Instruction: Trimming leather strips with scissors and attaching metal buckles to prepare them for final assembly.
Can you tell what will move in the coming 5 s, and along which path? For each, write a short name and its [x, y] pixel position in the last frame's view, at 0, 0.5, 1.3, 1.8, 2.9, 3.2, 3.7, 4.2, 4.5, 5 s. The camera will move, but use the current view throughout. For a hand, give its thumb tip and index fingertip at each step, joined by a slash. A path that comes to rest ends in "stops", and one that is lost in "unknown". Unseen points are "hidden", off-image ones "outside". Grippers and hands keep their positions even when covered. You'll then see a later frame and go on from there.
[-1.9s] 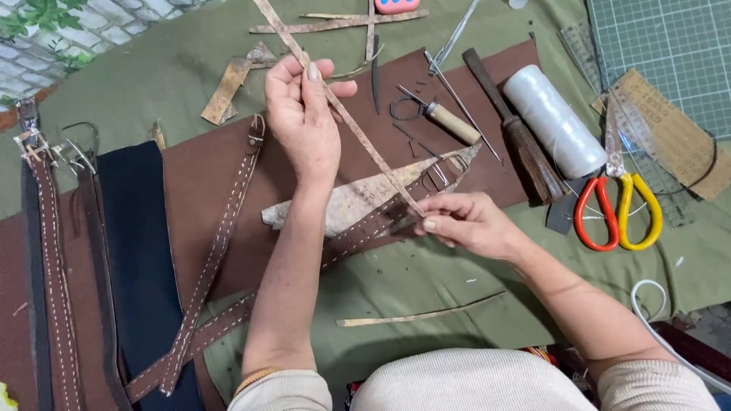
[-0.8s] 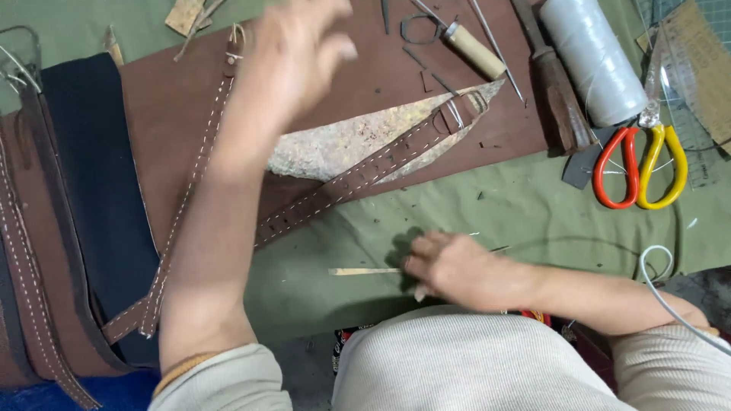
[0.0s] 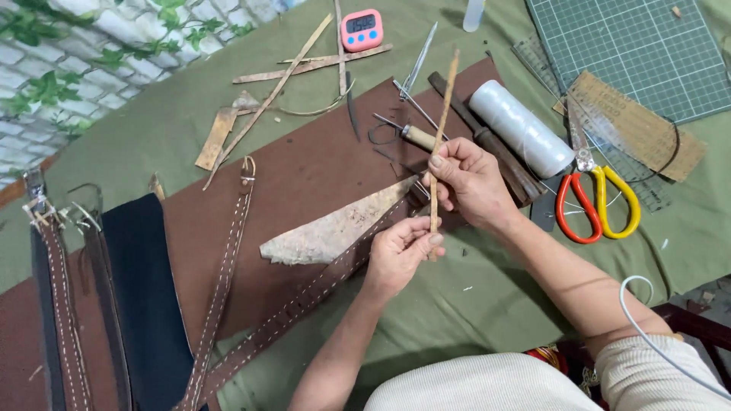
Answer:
thin tan leather strip: [440, 137] [448, 158] [455, 116] [480, 99] [451, 109] [346, 116] [354, 111] stops
wide tan leather piece: [216, 138] [216, 138] [216, 138] [210, 155] [215, 124] [281, 146] [369, 196] [390, 229] [398, 238] [404, 249]
left hand: [439, 236]/[438, 221] [427, 208]/[427, 204] [415, 201]/[416, 202] [253, 127]/[248, 121] [208, 122]/[200, 122] [273, 152]/[266, 149] [360, 204]/[359, 195] [397, 231]/[389, 230] [408, 242]/[396, 241] [412, 268]/[409, 255]
right hand: [428, 154]/[432, 157] [428, 171]/[430, 177] [420, 189]/[418, 187] [428, 175]/[426, 174] [414, 180]/[415, 180] [361, 161]/[361, 143] [396, 215]/[390, 214] [431, 236]/[421, 248] [427, 256]/[424, 249] [428, 265]/[425, 257]

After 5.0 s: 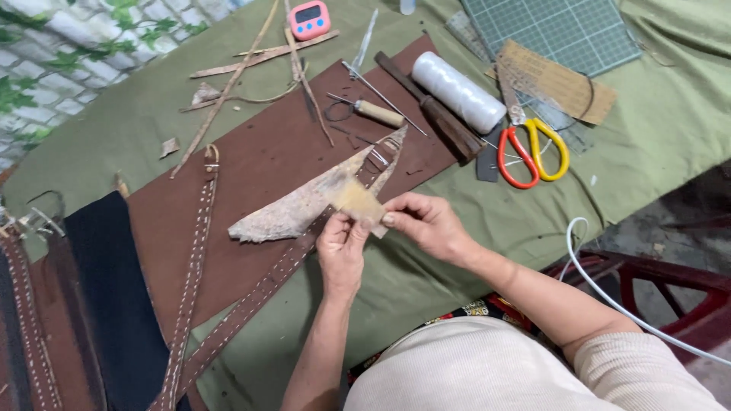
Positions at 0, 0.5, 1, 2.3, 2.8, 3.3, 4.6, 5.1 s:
wide tan leather piece: [356, 201] [342, 199] [345, 212] [340, 193] [283, 183] [319, 190] [282, 208] [279, 209]
scissors with red and yellow handles: [519, 121] [520, 118] [538, 112] [412, 178] [403, 223] [410, 207] [395, 241] [392, 242]
left hand: [367, 220]/[364, 210] [347, 213]/[345, 225] [331, 219]/[337, 198] [362, 220]/[358, 216] [319, 207]/[323, 208] [350, 222]/[352, 212] [330, 219]/[325, 225] [332, 221]/[324, 226]
right hand: [382, 217]/[380, 211] [530, 161]/[535, 137] [544, 153]/[560, 118] [382, 213]/[394, 173] [402, 244]/[390, 210] [391, 237]/[392, 200] [394, 288]/[388, 230] [389, 292]/[386, 230]

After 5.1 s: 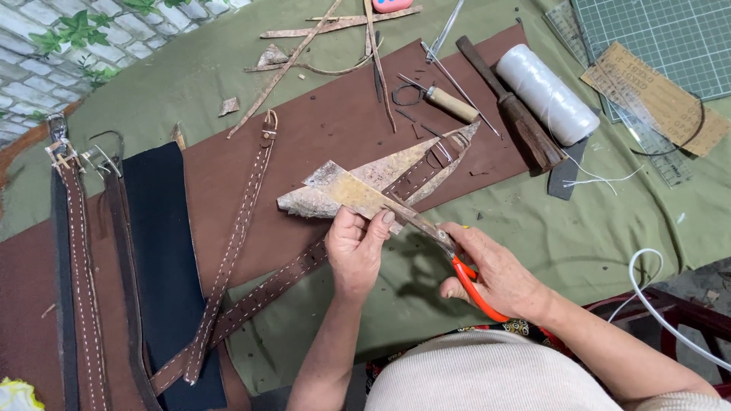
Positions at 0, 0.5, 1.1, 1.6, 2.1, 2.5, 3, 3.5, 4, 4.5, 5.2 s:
wide tan leather piece: [355, 195] [351, 196] [352, 198] [355, 196] [358, 193] [361, 193] [369, 198] [373, 198] stops
left hand: [392, 212]/[382, 216] [389, 213]/[378, 212] [389, 216]/[378, 216] [392, 214]/[380, 211] [393, 212]/[383, 210] [389, 211]/[381, 213] [399, 217]/[390, 215] [399, 219]/[392, 215] [402, 220]/[393, 218] stops
right hand: [436, 295]/[441, 229] [435, 291]/[439, 230] [434, 293]/[438, 231] [435, 279]/[438, 230] [433, 272]/[436, 236] [441, 266]/[439, 238] [435, 282]/[437, 235] [438, 267]/[439, 245] [438, 269]/[438, 247] [434, 277]/[438, 244] [429, 275]/[434, 248]

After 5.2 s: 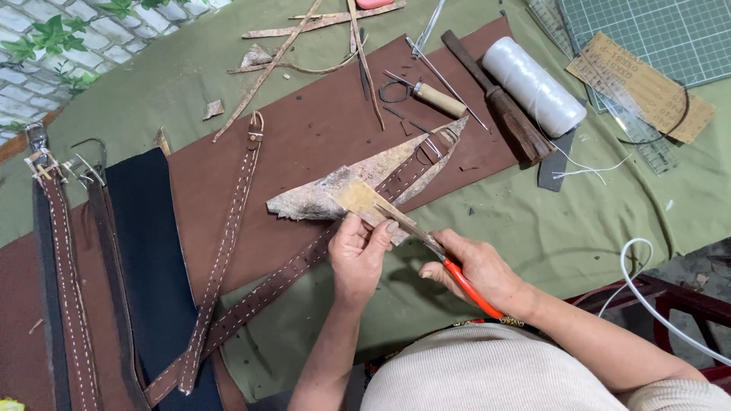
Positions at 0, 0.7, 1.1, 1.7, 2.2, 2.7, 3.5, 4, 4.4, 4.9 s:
left hand: [394, 223]/[386, 219] [379, 210]/[374, 213] [386, 216]/[380, 220] [388, 216]/[381, 217] [387, 221]/[381, 222] [384, 223]/[379, 224] [388, 223]/[381, 225] [388, 230]/[384, 220] [403, 225]/[398, 212] [401, 226]/[399, 216]

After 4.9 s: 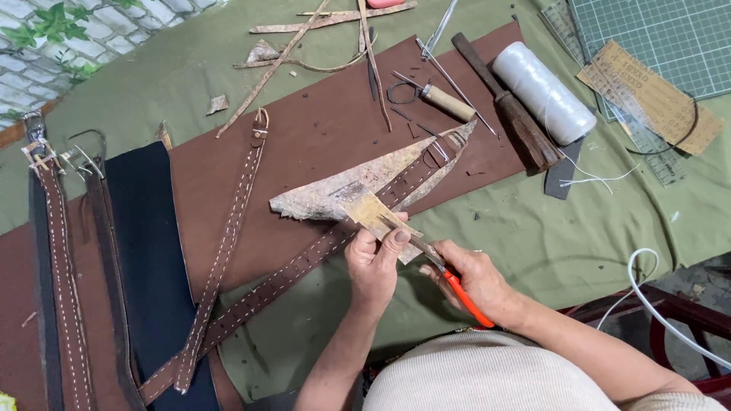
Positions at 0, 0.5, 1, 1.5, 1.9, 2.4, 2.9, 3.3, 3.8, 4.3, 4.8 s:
wide tan leather piece: [376, 218] [382, 217] [387, 223] [388, 222] [386, 225] [384, 226] [392, 230] [391, 227] [393, 227] [394, 232] [397, 237]
left hand: [408, 230]/[405, 220] [383, 219]/[381, 227] [391, 223]/[386, 232] [391, 223]/[386, 230] [388, 225]/[382, 231] [382, 228]/[377, 232] [394, 228]/[391, 234] [392, 227]/[387, 230] [396, 227]/[390, 230] [383, 215]/[381, 225] [389, 219]/[386, 234]
right hand: [428, 272]/[427, 259] [427, 272]/[428, 255] [426, 279]/[429, 255] [424, 270]/[425, 260] [422, 276]/[424, 261] [424, 282]/[425, 258] [426, 288]/[431, 264] [425, 279]/[430, 257] [424, 270]/[426, 259] [423, 268]/[426, 257] [436, 280]/[433, 258]

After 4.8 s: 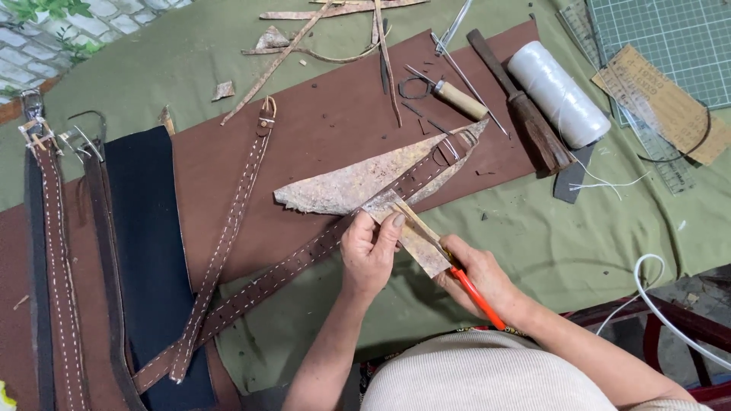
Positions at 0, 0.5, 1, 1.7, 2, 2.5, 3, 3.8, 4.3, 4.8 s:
wide tan leather piece: [405, 233] [405, 234] [408, 238] [412, 238] [410, 237] [413, 241] [414, 246] [415, 245] [418, 252] [427, 260]
left hand: [399, 215]/[394, 229] [399, 215]/[395, 230] [402, 218]/[399, 233] [405, 218]/[403, 231] [404, 218]/[402, 232] [407, 218]/[404, 230] [400, 219]/[400, 237] [410, 221]/[405, 237] [412, 228]/[409, 243] [420, 236]/[417, 249]
right hand: [441, 278]/[438, 256] [438, 276]/[433, 263] [430, 276]/[435, 257] [443, 276]/[442, 259] [442, 275]/[439, 260] [430, 278]/[436, 252] [430, 280]/[432, 251] [436, 272]/[424, 250] [429, 275]/[426, 257] [427, 284]/[424, 262]

